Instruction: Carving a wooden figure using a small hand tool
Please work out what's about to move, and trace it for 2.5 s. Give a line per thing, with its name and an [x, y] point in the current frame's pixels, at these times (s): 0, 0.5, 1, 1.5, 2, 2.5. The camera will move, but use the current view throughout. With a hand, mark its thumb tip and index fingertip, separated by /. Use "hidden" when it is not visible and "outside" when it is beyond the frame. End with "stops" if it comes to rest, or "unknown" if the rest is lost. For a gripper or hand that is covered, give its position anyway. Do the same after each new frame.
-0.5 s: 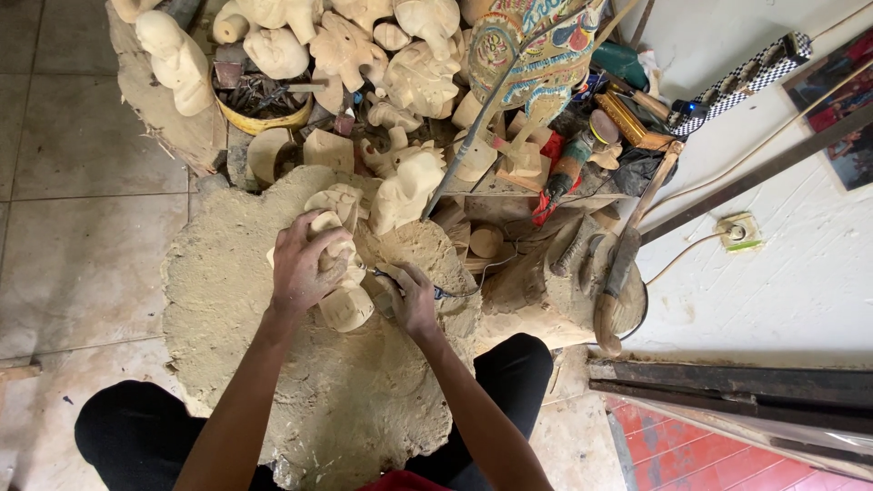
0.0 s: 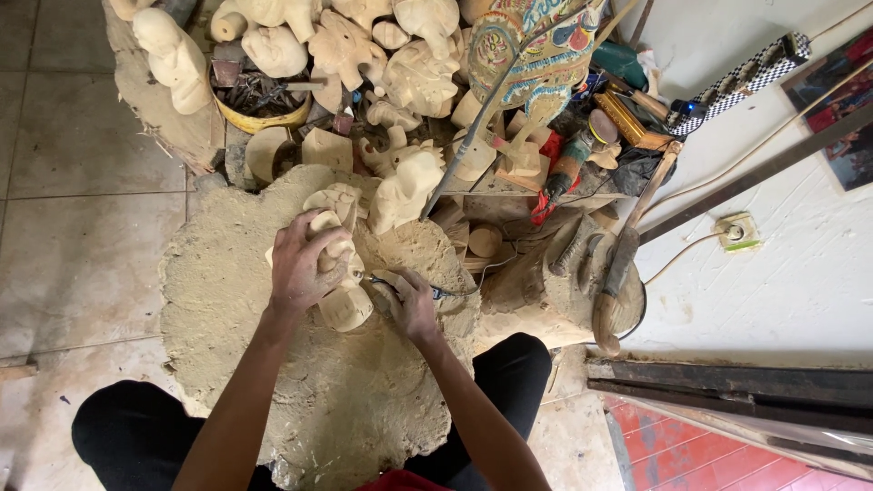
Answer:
pale wooden figure with block base: [338, 267] [333, 269] [320, 266] [318, 268] [330, 257] [328, 257]
small black rotary carving tool: [393, 286] [403, 280] [403, 275] [393, 275] [384, 271] [379, 273]
left hand: [345, 257]/[346, 236] [332, 260]/[336, 232] [318, 254]/[310, 217] [332, 254]/[316, 231] [332, 249]/[313, 235] [334, 251]/[310, 244]
right hand: [375, 282]/[379, 272] [385, 270]/[389, 260] [389, 269]/[392, 260] [377, 270]/[383, 265] [370, 265]/[372, 258] [365, 264]/[366, 257]

